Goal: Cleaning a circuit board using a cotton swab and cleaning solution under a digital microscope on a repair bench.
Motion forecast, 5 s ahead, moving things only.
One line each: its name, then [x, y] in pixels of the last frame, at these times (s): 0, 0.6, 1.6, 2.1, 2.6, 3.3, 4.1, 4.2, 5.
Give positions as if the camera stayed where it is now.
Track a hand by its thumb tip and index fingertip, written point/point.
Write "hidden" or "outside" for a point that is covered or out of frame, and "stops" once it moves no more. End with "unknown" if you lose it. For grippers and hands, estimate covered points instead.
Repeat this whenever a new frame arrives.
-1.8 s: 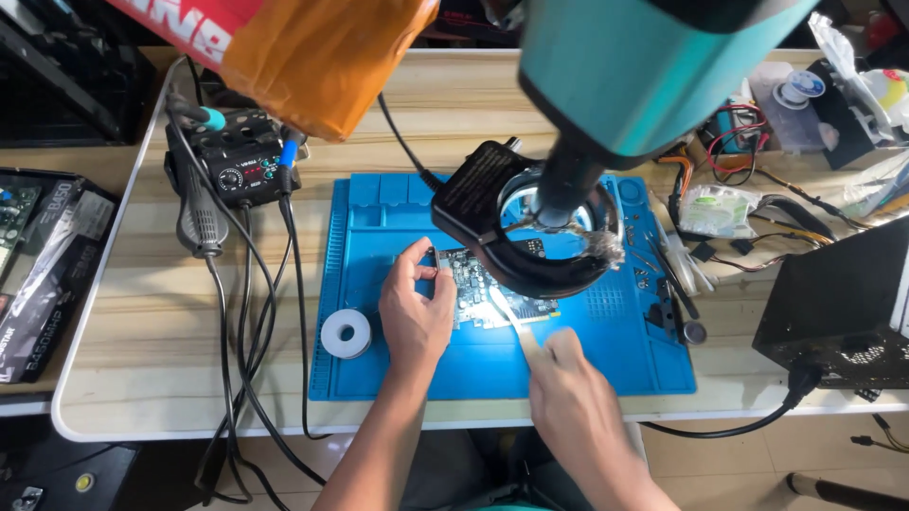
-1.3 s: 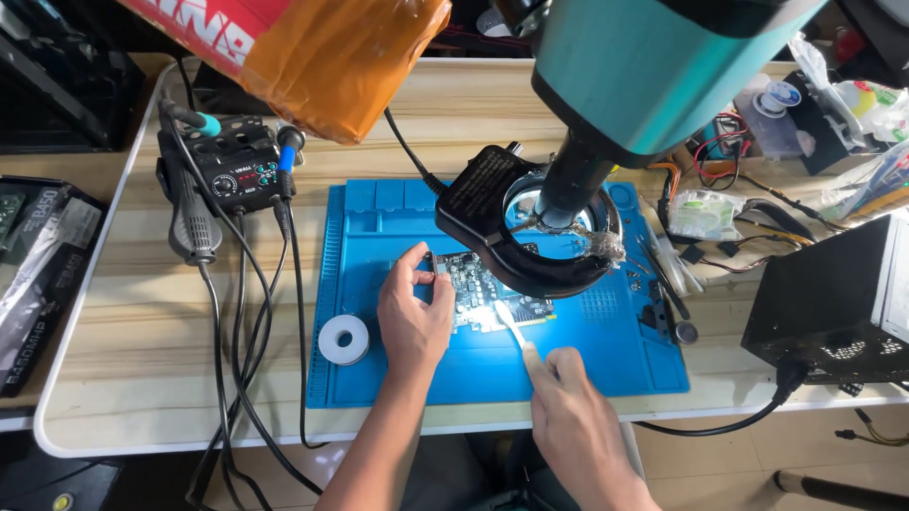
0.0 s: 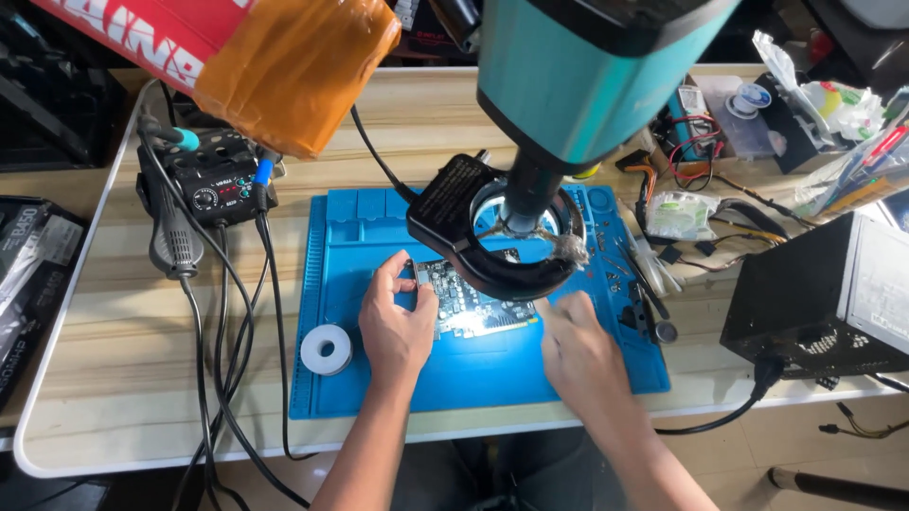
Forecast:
white toothbrush: [540, 302] [552, 307] hidden hidden [553, 266] [544, 271] [571, 307] [562, 332] [566, 317]
right hand: [553, 331]/[542, 303] [563, 323]/[551, 321] [561, 271]/[565, 280] [548, 280]/[561, 294] [543, 297]/[543, 305] [572, 299]/[568, 311] [589, 322]/[563, 302] [593, 337]/[563, 320] [606, 308]/[565, 313]

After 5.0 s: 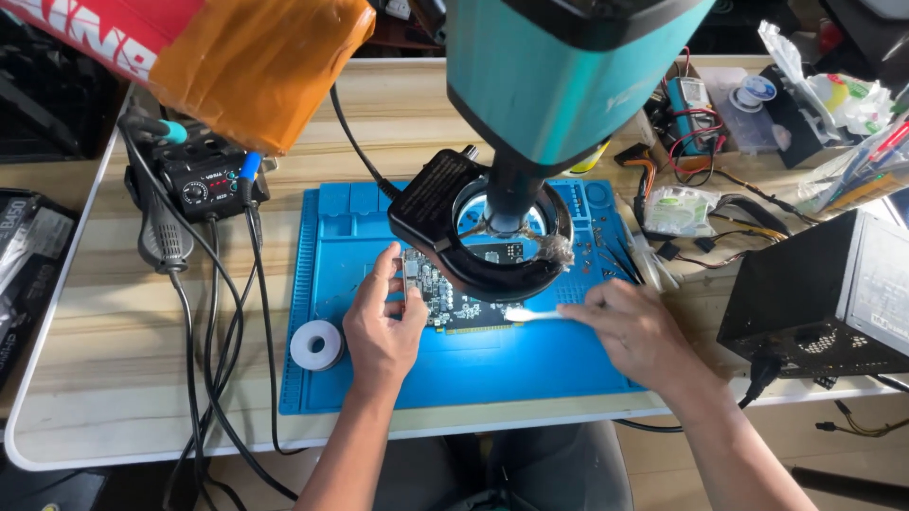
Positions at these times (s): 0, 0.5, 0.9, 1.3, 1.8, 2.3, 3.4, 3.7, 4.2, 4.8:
white toothbrush: [558, 314] [522, 322] [515, 319] [517, 326] [467, 334] [460, 336] [486, 352] [482, 348] [481, 336] [474, 307]
right hand: [598, 305]/[557, 310] [563, 321]/[527, 323] [551, 327]/[521, 324] [555, 331]/[519, 321] [492, 360]/[471, 329] [480, 370]/[463, 327] [496, 384]/[487, 341] [490, 376]/[481, 335] [489, 369]/[483, 340] [480, 331]/[469, 298]

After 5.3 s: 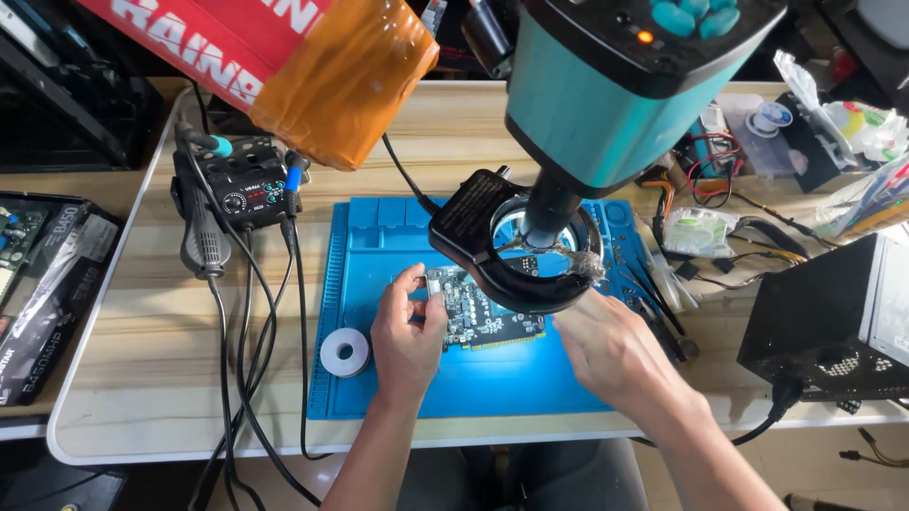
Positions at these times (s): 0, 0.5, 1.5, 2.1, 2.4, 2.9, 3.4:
white toothbrush: hidden hidden hidden [566, 279] [578, 277] [576, 283] [602, 296]
right hand: [570, 317]/[569, 339] [576, 285]/[582, 316] [576, 277]/[571, 304] [575, 280]/[572, 312] [588, 276]/[598, 305] [595, 285]/[578, 284] [619, 311]/[604, 301]

